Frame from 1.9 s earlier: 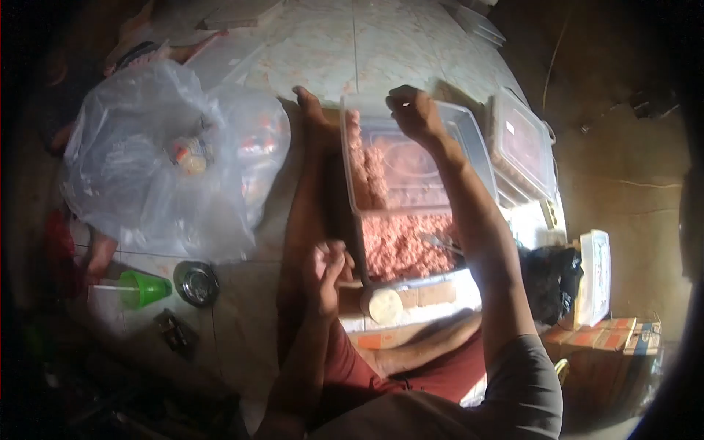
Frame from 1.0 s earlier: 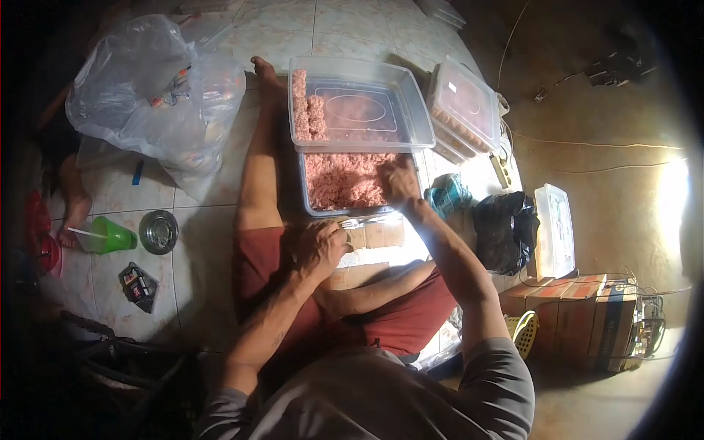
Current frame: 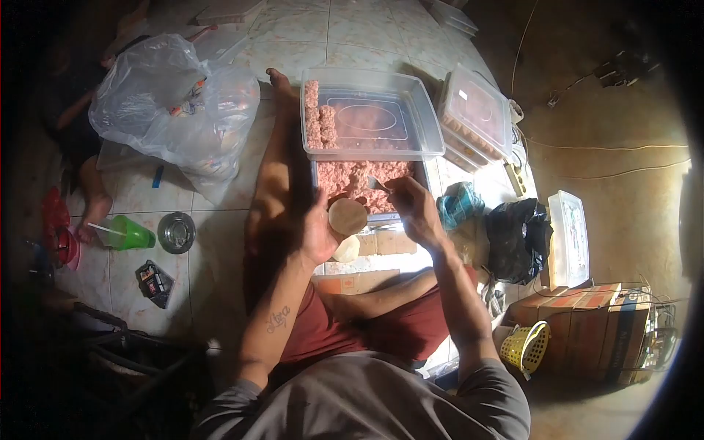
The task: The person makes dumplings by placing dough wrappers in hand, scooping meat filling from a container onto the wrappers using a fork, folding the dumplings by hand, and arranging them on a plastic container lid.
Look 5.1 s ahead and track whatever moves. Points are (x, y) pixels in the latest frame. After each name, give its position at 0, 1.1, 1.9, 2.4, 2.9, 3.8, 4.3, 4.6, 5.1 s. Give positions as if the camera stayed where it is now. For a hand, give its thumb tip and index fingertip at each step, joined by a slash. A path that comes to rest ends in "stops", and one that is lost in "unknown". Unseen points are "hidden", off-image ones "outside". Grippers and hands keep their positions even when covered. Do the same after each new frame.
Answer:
metal fork: (382, 186) (361, 221) (386, 190) (351, 189) (355, 210) (354, 239) (378, 239) (374, 219) (380, 234)
dumpling wrapper with meat filling: (348, 217) (346, 207) (327, 246) (324, 251) (326, 228) (331, 240) (348, 248) (348, 251) (340, 224)
left hand: (323, 191)/(351, 194) (302, 190)/(347, 183) (309, 213)/(345, 221) (307, 227)/(331, 232) (288, 203)/(338, 199) (297, 209)/(346, 214) (330, 215)/(357, 220) (361, 262)/(367, 239) (373, 237)/(353, 224)
right hand: (394, 194)/(388, 186) (375, 227)/(367, 222) (396, 199)/(393, 197) (358, 183)/(359, 186) (376, 227)/(366, 214) (374, 253)/(358, 237) (367, 249)/(365, 239) (368, 243)/(364, 233) (388, 248)/(384, 244)

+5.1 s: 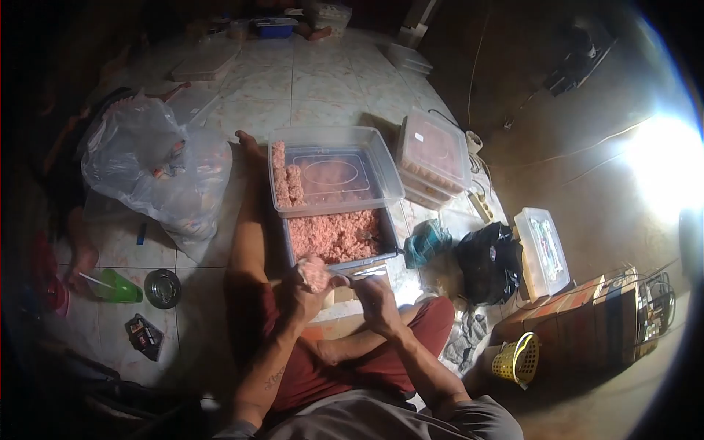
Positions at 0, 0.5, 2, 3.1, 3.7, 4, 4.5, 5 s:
metal fork: (349, 278) (351, 284) (333, 298) (338, 294) (348, 285) (340, 293) (353, 287) (356, 287)
dumpling wrapper with meat filling: (312, 274) (308, 266) (313, 288) stops
left hand: (343, 282)/(324, 272) (338, 278)/(320, 265) (341, 303)/(321, 286) (334, 289)/(322, 282) (332, 289)/(316, 284) (330, 298)/(317, 285) (331, 292)/(320, 287) (334, 300)/(322, 283)
right hand: (358, 290)/(354, 287) (363, 289)/(358, 287) (336, 309)/(330, 307) (358, 303)/(354, 297) (364, 297)/(362, 295) (359, 305)/(358, 303) (357, 298)/(355, 294) (365, 294)/(364, 291)

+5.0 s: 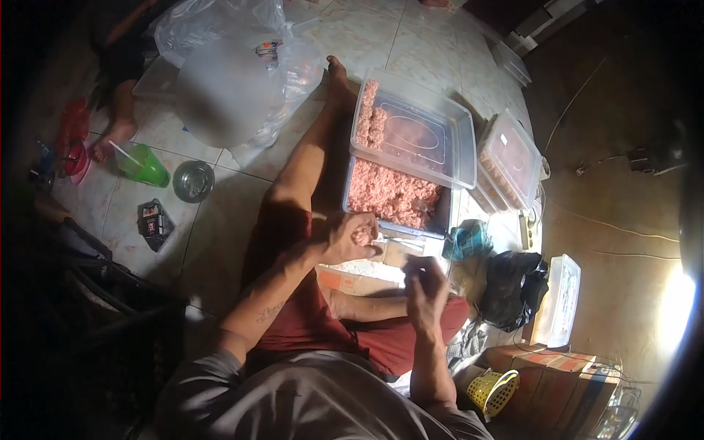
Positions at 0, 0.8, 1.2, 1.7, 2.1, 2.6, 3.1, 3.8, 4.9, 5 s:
metal fork: (404, 254) (396, 207) (392, 186) (392, 186) (400, 207) (401, 209) (407, 201) (389, 200) (395, 219) (397, 220)
dumpling wrapper with meat filling: (362, 235) (370, 182) (392, 103) (380, 105) stops
dumpling wrapper with meat filling: hidden hidden hidden hidden hidden hidden (364, 237) (368, 239) (378, 211) (385, 206)
left hand: (377, 258)/(372, 236) (387, 186)/(380, 171) (359, 197)/(356, 188) (359, 191)/(355, 186) (364, 249)/(368, 239) (367, 247)/(364, 243) (361, 248)/(361, 240) (365, 229)/(359, 227) (339, 178)/(388, 190) (342, 178)/(391, 186)
right hand: (413, 265)/(411, 262) (381, 180)/(385, 159) (392, 96)/(394, 94) (407, 90)/(407, 89) (417, 208)/(417, 210) (413, 210)/(416, 215) (420, 205)/(419, 208) (396, 197)/(394, 196) (407, 233)/(404, 221) (398, 238)/(397, 224)

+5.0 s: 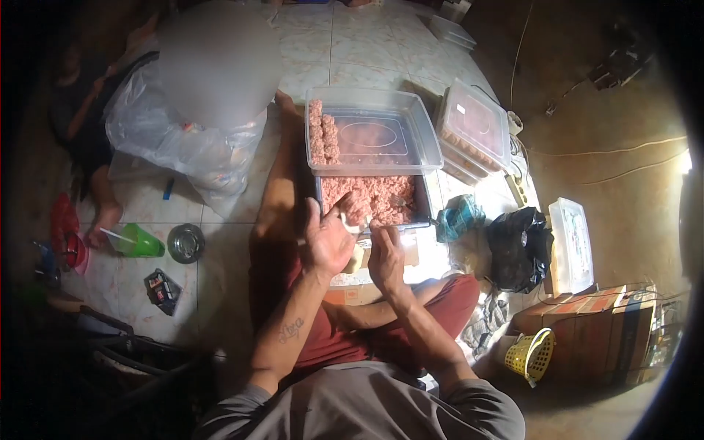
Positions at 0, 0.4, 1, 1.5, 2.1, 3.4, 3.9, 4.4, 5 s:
metal fork: (371, 223) (363, 239) (381, 208) (378, 219) (400, 217) (363, 256) (385, 235) (376, 256) (368, 263)
dumpling wrapper with meat filling: (353, 214) (338, 224) (358, 227) (353, 233) (360, 238) (353, 251) (362, 255) (334, 236) (352, 251)
left hand: (306, 202)/(353, 193) (308, 199)/(340, 200) (359, 224)/(366, 220) (337, 205)/(363, 208) (344, 213)/(373, 219) (323, 225)/(362, 235) (342, 231)/(358, 226) (349, 248)/(337, 225) (377, 266)/(363, 248)
right hand: (377, 239)/(372, 227) (390, 258)/(382, 245) (398, 226)/(393, 219) (398, 234)/(394, 229) (412, 228)/(410, 215) (387, 273)/(374, 259) (373, 257)/(372, 262) (375, 262)/(364, 262) (370, 277)/(361, 273)

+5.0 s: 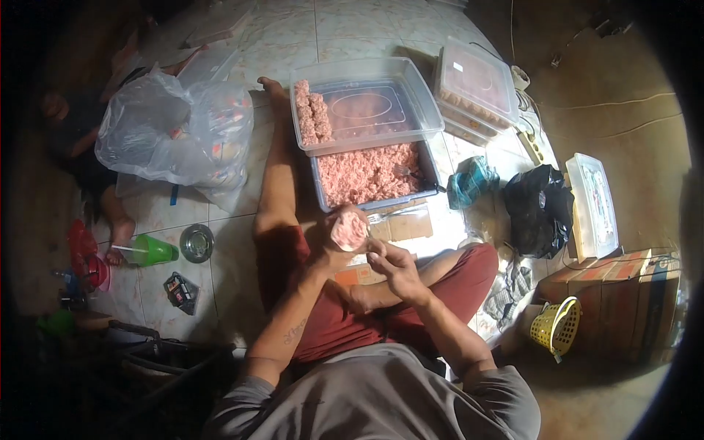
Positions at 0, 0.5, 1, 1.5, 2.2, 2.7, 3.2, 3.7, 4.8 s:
metal fork: (371, 241) (368, 243) (372, 251) (370, 245) (372, 243) (380, 239) (396, 235) (390, 252) (398, 186)
dumpling wrapper with meat filling: (349, 231) (348, 234) (336, 225) (348, 232) (347, 236) (346, 238) (343, 227) (347, 231) (340, 213)
left hand: (378, 244)/(360, 226) (369, 240)/(358, 220) (366, 239)/(351, 212) (376, 252)/(354, 222) (371, 245)/(355, 227) (374, 240)/(357, 232) (367, 239)/(351, 224) (372, 240)/(356, 228) (363, 228)/(346, 205)
right hand: (372, 255)/(363, 253) (369, 253)/(361, 251) (371, 264)/(362, 263) (367, 257)/(360, 249) (392, 253)/(389, 249) (399, 252)/(402, 253) (410, 246)/(410, 251) (391, 252)/(391, 259) (395, 194)/(396, 184)

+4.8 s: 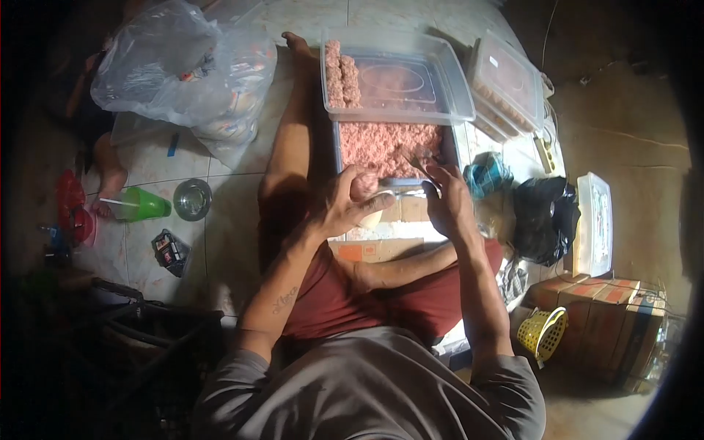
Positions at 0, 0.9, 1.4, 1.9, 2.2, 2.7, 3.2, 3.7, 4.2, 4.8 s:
metal fork: (419, 167) (403, 157) (403, 157) (410, 154) (409, 154) (418, 143) (387, 147) (379, 155) (421, 156) (380, 192)
dumpling wrapper with meat filling: (364, 186) (346, 46) stops
dumpling wrapper with meat filling: hidden hidden hidden hidden (377, 210) (359, 206) (363, 212) (361, 212) (365, 190) (357, 176)
left hand: (387, 206)/(370, 178) (334, 149)/(334, 148) (345, 160)/(341, 159) (374, 215)/(381, 199) (387, 213)/(378, 209) (371, 205)/(363, 200) (369, 204)/(361, 196) (368, 206)/(360, 194) (332, 162)/(368, 170) (310, 149)/(362, 143)
right hand: (427, 176)/(427, 166) (344, 41)/(345, 49) (390, 34)/(393, 40) (418, 157)/(419, 159) (419, 159)/(418, 157) (429, 142)/(429, 139) (392, 149)/(395, 151) (394, 151)/(393, 153) (431, 167)/(429, 166) (396, 211)/(390, 192)

